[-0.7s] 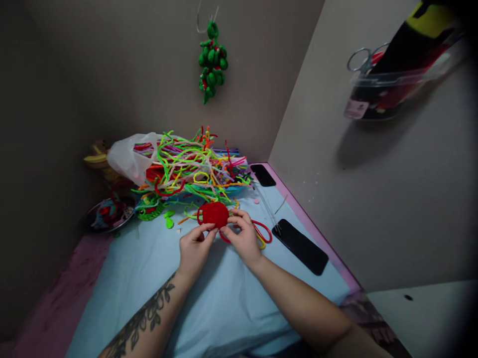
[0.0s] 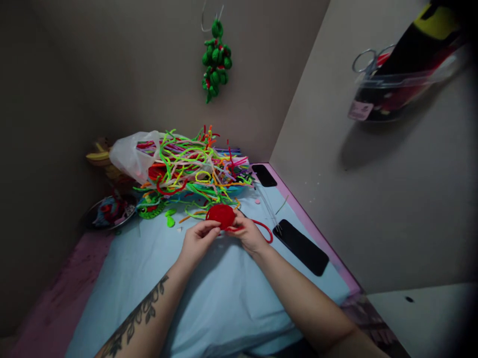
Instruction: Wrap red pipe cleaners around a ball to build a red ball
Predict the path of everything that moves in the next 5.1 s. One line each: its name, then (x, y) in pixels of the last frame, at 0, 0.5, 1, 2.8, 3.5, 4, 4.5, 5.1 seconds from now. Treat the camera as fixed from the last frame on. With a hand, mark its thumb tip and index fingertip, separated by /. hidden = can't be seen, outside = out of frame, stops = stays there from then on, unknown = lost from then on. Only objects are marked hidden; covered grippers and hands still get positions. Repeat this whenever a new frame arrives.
red woven pipe cleaner ball: (221, 217) (214, 216) (213, 215) (230, 207) (216, 225) (212, 221) (211, 223) (222, 234)
left hand: (220, 229)/(220, 225) (215, 228)/(217, 223) (214, 226)/(215, 222) (217, 224)/(218, 217) (225, 236)/(214, 212) (219, 231)/(209, 213) (216, 233)/(212, 211) (222, 243)/(224, 213)
right hand: (224, 229)/(226, 229) (229, 225)/(229, 226) (235, 221)/(233, 223) unknown

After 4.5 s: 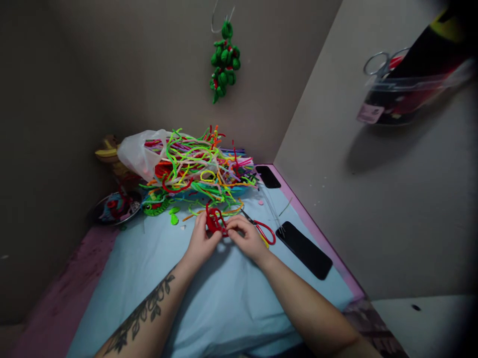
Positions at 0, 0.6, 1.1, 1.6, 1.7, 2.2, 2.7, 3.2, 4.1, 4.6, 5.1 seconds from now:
red woven pipe cleaner ball: (215, 222) (226, 233) (227, 232) (222, 227) stops
left hand: (219, 232)/(217, 210) (226, 242)/(229, 212) (226, 242)/(227, 211) (223, 237)/(221, 208) (221, 235)/(219, 207) stops

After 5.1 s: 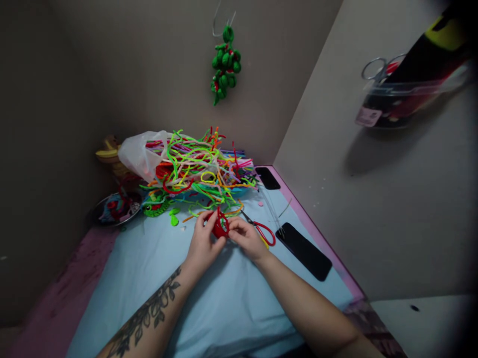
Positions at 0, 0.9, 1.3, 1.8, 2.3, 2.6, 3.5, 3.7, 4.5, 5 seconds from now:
red woven pipe cleaner ball: (221, 226) (220, 233) (226, 235) (225, 241) (223, 242) (229, 222) (225, 260) (213, 273) (217, 240) (216, 235)
left hand: (220, 235)/(220, 211) (227, 240)/(228, 220) (227, 236)/(227, 239) (227, 233)/(225, 241) (225, 229)/(223, 235) (214, 221)/(212, 213) (219, 270)/(212, 255) (201, 285)/(197, 260) (203, 250)/(191, 236) (215, 250)/(213, 240)
right hand: (229, 232)/(230, 233) (224, 244)/(228, 242) (227, 237)/(231, 237) (229, 236)/(229, 238) (227, 234)/(229, 235) (237, 218)/(237, 217) (222, 269)/(217, 255) (225, 296)/(218, 270) (229, 240)/(233, 227) (228, 248)/(230, 239)

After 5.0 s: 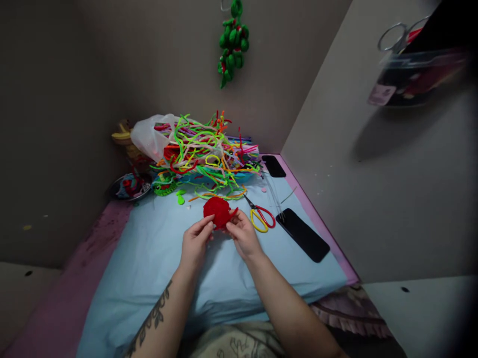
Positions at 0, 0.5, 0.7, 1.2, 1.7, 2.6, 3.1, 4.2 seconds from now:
red woven pipe cleaner ball: (217, 212) (215, 215) (215, 216) (209, 214) (211, 216) (212, 216) (214, 218) (217, 222)
right hand: (226, 223)/(229, 216) (230, 219)/(232, 219) (229, 219)/(230, 218) (230, 223)/(225, 220) (225, 224)/(221, 217) (221, 225)/(219, 222) (222, 226)/(223, 224) (223, 224)/(222, 232)

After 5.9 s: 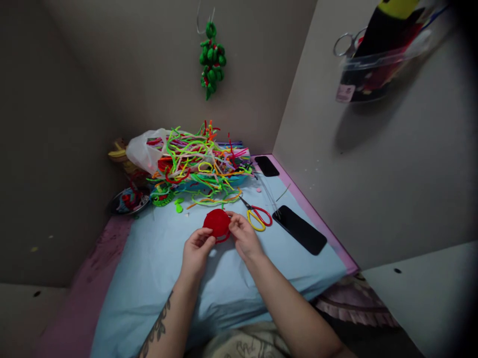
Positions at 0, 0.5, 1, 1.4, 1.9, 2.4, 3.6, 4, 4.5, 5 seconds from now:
red woven pipe cleaner ball: (217, 224) (226, 221) (217, 225) (216, 225) (215, 224) (213, 226) (219, 205) (219, 206) (215, 204) (205, 197)
long red pipe cleaner: hidden hidden hidden hidden hidden hidden (191, 125) (198, 132) (219, 107) hidden
left hand: (216, 237)/(212, 232) (210, 232)/(203, 224) (218, 238)/(216, 228) (216, 237)/(215, 229) (216, 237)/(215, 229) (213, 233)/(210, 227) (217, 218)/(226, 212) (216, 223)/(226, 214) (214, 218)/(223, 210) (205, 202)/(206, 197)
right hand: (231, 222)/(231, 224) (232, 219)/(231, 225) (224, 225)/(224, 231) (223, 226)/(226, 233) (221, 228)/(225, 235) (222, 229)/(220, 230) (199, 123)/(196, 123) (201, 122)/(203, 124) (243, 80)/(241, 85) (227, 174)/(214, 174)

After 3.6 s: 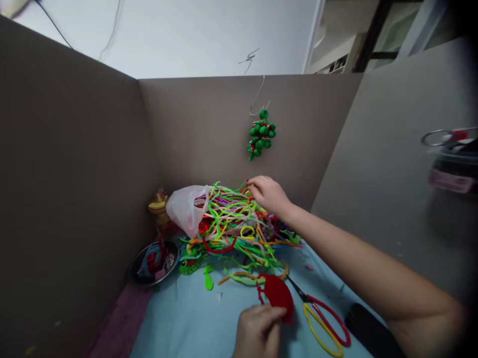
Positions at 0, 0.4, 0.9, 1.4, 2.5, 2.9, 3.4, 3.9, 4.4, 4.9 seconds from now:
red woven pipe cleaner ball: (276, 296) (277, 299) (271, 293) (253, 277) (270, 294) (271, 291) (270, 292) (269, 293) (274, 304) (280, 315)
long red pipe cleaner: (243, 186) (241, 188) (268, 168) hidden outside outside outside outside outside outside
left hand: (276, 323)/(290, 315) (276, 333)/(292, 320) (273, 322)/(285, 311) (257, 288)/(253, 274) (273, 310)/(276, 302) (272, 307)/(274, 303) (274, 310)/(278, 305) (273, 308)/(277, 309) (267, 302)/(270, 298) (271, 306)/(269, 294)
right hand: (252, 186)/(248, 184) (246, 179)/(247, 180) (299, 149)/(296, 152) (309, 268)/(287, 263) (280, 304)/(278, 308) (284, 298)/(277, 288) (281, 300)/(274, 279) (279, 305)/(271, 284) (286, 298)/(282, 300) (285, 305)/(279, 305)

